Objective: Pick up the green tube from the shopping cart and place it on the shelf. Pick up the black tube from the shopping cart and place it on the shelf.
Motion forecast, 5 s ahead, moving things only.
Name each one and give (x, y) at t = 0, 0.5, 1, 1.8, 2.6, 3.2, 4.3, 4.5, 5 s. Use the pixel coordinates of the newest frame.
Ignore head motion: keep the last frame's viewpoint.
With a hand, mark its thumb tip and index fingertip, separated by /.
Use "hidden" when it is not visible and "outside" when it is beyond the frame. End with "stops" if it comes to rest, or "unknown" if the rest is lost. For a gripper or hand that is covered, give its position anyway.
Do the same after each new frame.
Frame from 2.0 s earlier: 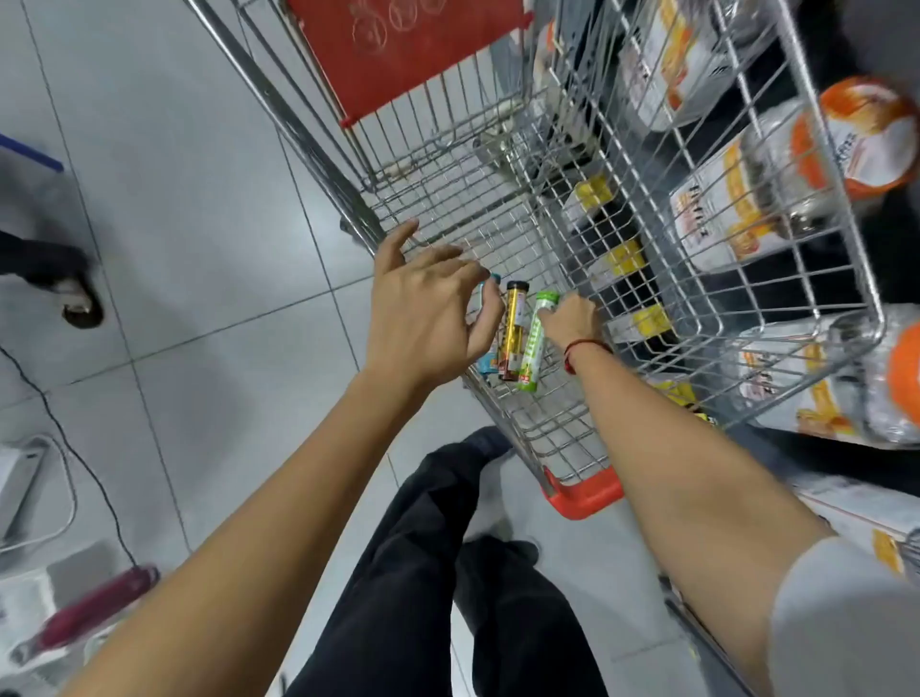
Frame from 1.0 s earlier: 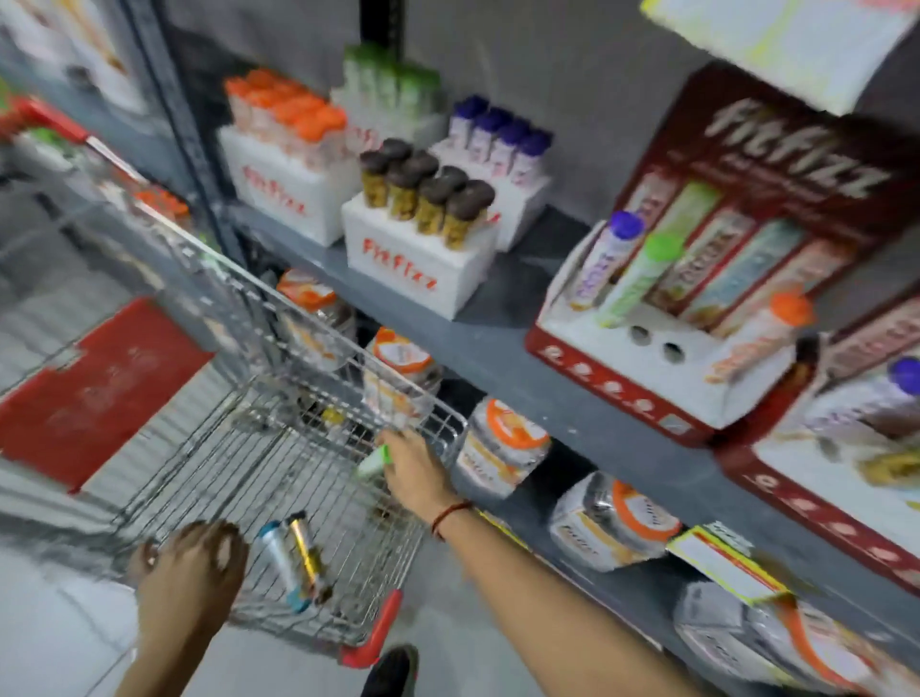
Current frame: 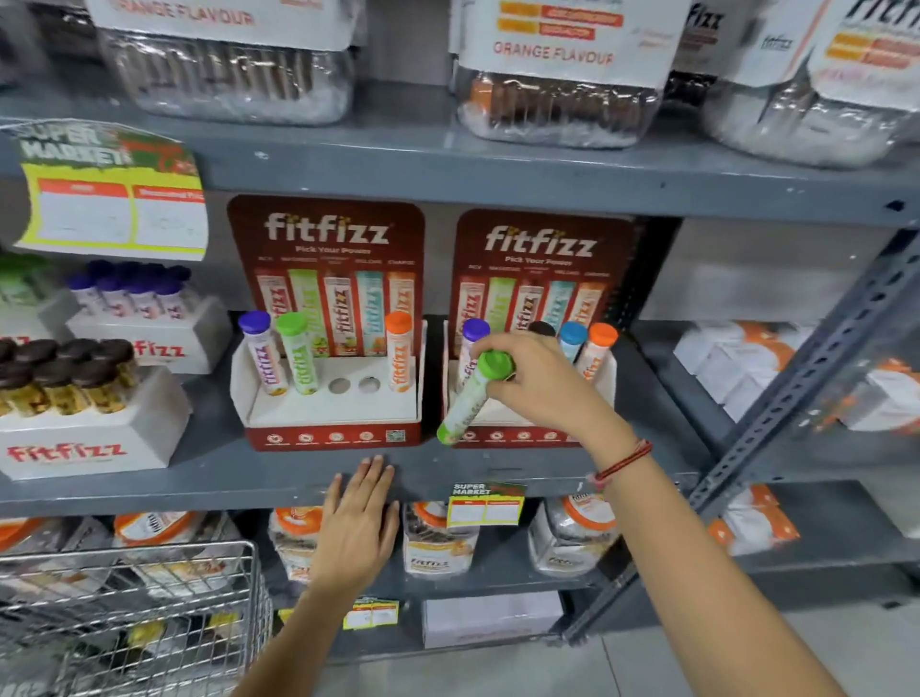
green tube: (471, 397) (507, 353) (506, 352) (492, 356) stops
black-capped gold tube: outside outside outside outside outside outside (242, 568) (291, 511) (351, 397)
left hand: (394, 494)/(387, 478) (394, 495)/(385, 475) (395, 496)/(385, 477) (238, 545)/(243, 529) outside outside (189, 637)/(181, 586) (253, 555)/(250, 511) (330, 513)/(332, 471)
right hand: (489, 385)/(467, 353) (497, 330)/(509, 304) (501, 330)/(510, 304) (351, 400)/(356, 385) outside outside (229, 566)/(245, 551) (281, 494)/(292, 473) (363, 370)/(341, 357)

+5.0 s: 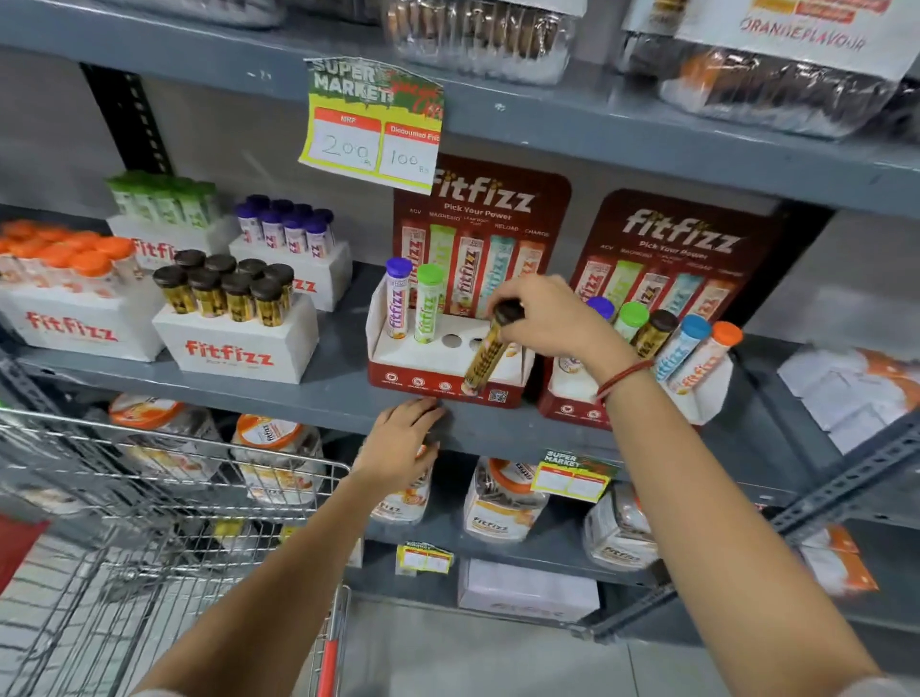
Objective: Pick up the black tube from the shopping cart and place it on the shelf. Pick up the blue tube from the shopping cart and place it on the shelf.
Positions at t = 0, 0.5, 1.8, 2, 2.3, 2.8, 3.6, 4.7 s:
black-capped gold tube: (490, 346) (472, 297) (458, 306) stops
blue tube: outside outside outside outside outside outside outside (349, 378)
left hand: (432, 452)/(437, 416) (433, 449)/(438, 408) (434, 451)/(437, 408) (434, 453)/(435, 410) (348, 437)/(348, 403) (103, 649)/(88, 625) (112, 692)/(100, 685) (313, 433)/(306, 408)
right hand: (507, 323)/(485, 309) (495, 275)/(467, 260) (466, 293)/(451, 261) (466, 298)/(450, 264) (418, 295)/(414, 273) (222, 543)/(222, 543) (176, 694)/(173, 675) (362, 368)/(350, 342)

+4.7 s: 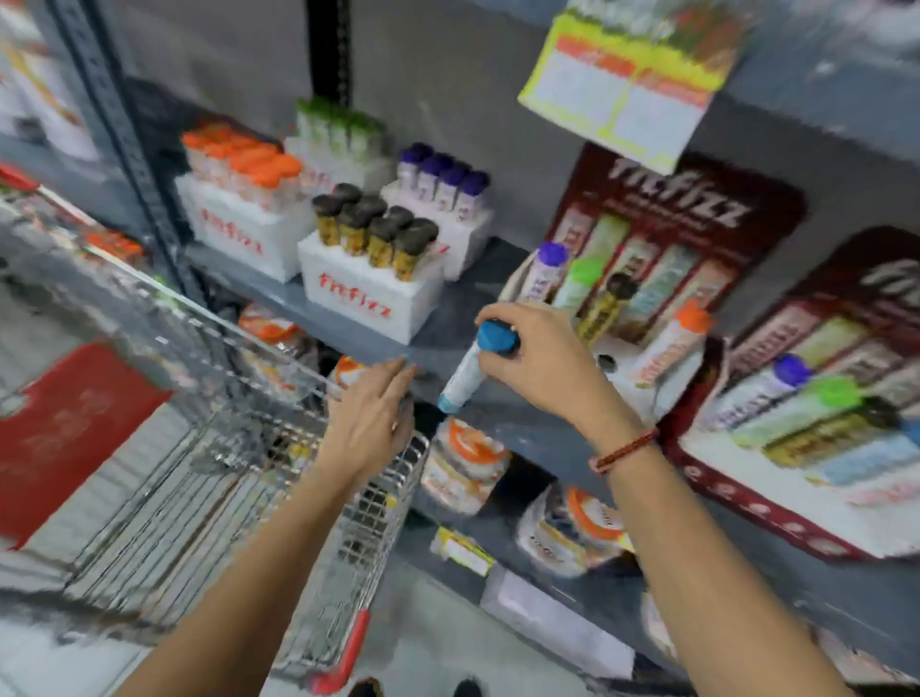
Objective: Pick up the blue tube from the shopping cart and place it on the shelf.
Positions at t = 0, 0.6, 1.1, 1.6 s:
blue tube: (473, 368) (680, 369) (678, 336) (660, 327)
left hand: (408, 404)/(406, 375) (516, 427)/(508, 411) (519, 437)/(511, 408) (521, 440)/(515, 403)
right hand: (482, 357)/(476, 324) (660, 319)/(643, 287) (650, 280)/(698, 295) (646, 271)/(681, 292)

